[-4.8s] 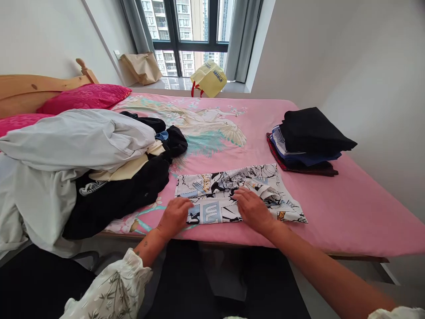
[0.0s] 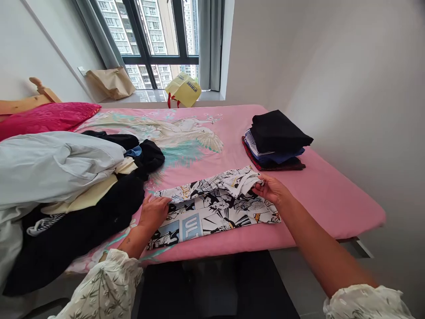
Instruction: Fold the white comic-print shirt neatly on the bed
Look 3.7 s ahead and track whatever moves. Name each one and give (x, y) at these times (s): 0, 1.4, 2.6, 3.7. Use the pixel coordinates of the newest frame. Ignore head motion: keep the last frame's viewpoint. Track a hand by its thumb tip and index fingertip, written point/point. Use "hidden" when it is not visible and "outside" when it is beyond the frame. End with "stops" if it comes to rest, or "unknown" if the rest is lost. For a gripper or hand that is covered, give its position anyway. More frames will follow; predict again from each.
left hand: (167, 206)/(173, 204) (187, 199)/(183, 188) (188, 200)/(182, 189) (162, 215)/(167, 209)
right hand: (257, 180)/(256, 181) (247, 166)/(248, 168) (241, 179)/(246, 173) (258, 300)/(251, 293)

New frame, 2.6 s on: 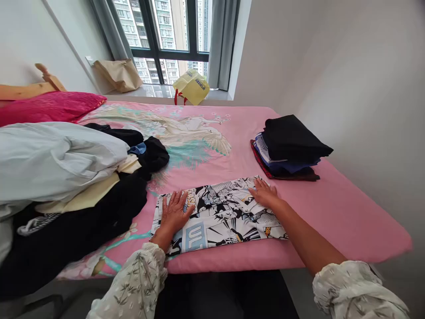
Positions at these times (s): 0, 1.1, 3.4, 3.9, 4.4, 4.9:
left hand: (193, 206)/(187, 193) (165, 222)/(170, 215) (166, 195)/(165, 197) (168, 207)/(164, 202) (159, 234)/(163, 230) (158, 227)/(161, 226)
right hand: (250, 187)/(255, 180) outside (236, 211)/(234, 209) (237, 211)/(235, 205) (230, 217)/(227, 213) (232, 216)/(230, 215)

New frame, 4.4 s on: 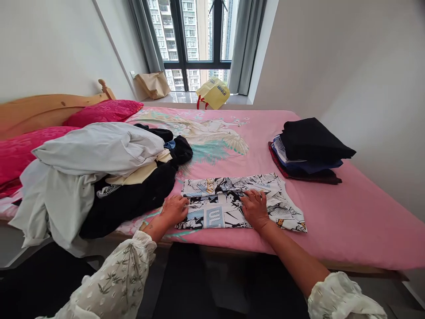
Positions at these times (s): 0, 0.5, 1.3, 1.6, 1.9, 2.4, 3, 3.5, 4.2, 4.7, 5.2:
left hand: (186, 209)/(188, 207) (185, 204)/(186, 203) (192, 201)/(195, 195) (200, 199)/(204, 198) (241, 205)/(242, 196) (193, 194)/(193, 185) (187, 179)/(184, 182) (198, 193)/(195, 185) (190, 218)/(197, 211) (191, 231)/(200, 221) (283, 218)/(287, 205)
right hand: (244, 203)/(241, 200) (246, 202)/(245, 202) (240, 194)/(234, 189) (240, 188)/(237, 187) (239, 186)/(237, 186) (239, 193)/(236, 187) (239, 195)/(236, 187) (255, 202)/(256, 191) (305, 226)/(296, 214) (308, 241)/(305, 239) (300, 230)/(299, 233)

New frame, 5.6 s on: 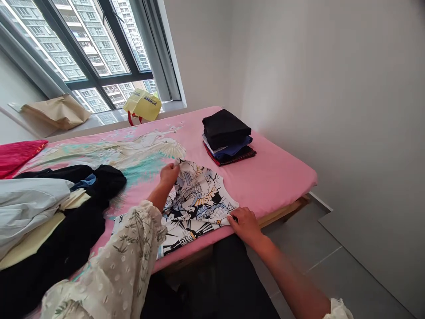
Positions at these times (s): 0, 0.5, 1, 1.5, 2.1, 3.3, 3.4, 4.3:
white comic-print shirt: (179, 208) (179, 207) (181, 208) (184, 210) (176, 220) (170, 224) (170, 223) (175, 218)
left hand: (182, 166)/(183, 169) (210, 191)/(215, 186) (207, 182)/(207, 180) (204, 192)/(206, 182) (178, 241)/(186, 236) (191, 235)/(201, 230) (195, 228)/(197, 215) unknown
right hand: (230, 216)/(231, 219) (232, 224)/(232, 218) (238, 216)/(240, 221) (243, 217)/(243, 221) (208, 223)/(204, 222) (193, 207)/(190, 207) (200, 208)/(196, 205) (192, 212)/(193, 198)

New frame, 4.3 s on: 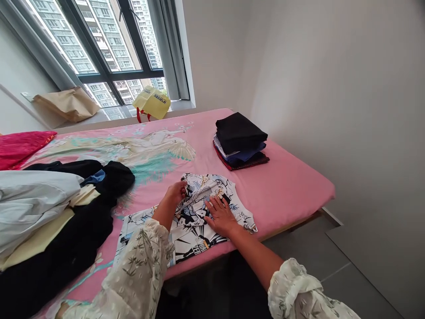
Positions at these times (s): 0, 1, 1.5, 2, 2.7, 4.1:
white comic-print shirt: (187, 222) (182, 226) (181, 229) (182, 231) (181, 229) (191, 229)
right hand: (204, 217)/(205, 201) (210, 224)/(207, 218) (219, 228)/(217, 219) (235, 219)/(234, 219) (232, 207)/(227, 206) (223, 201)/(224, 191)

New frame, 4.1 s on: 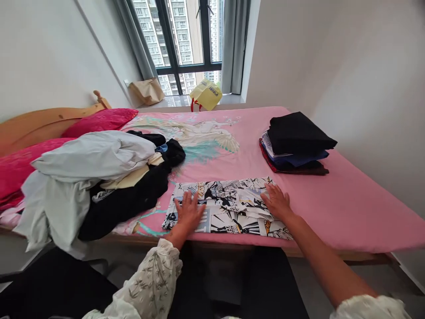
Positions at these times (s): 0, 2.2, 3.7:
white comic-print shirt: (227, 207) (234, 203) (254, 204)
left hand: (203, 205)/(197, 194) (199, 185)/(197, 184) (242, 223)/(239, 203)
right hand: (263, 194)/(265, 185) (304, 211)/(303, 206) (269, 183)/(273, 187)

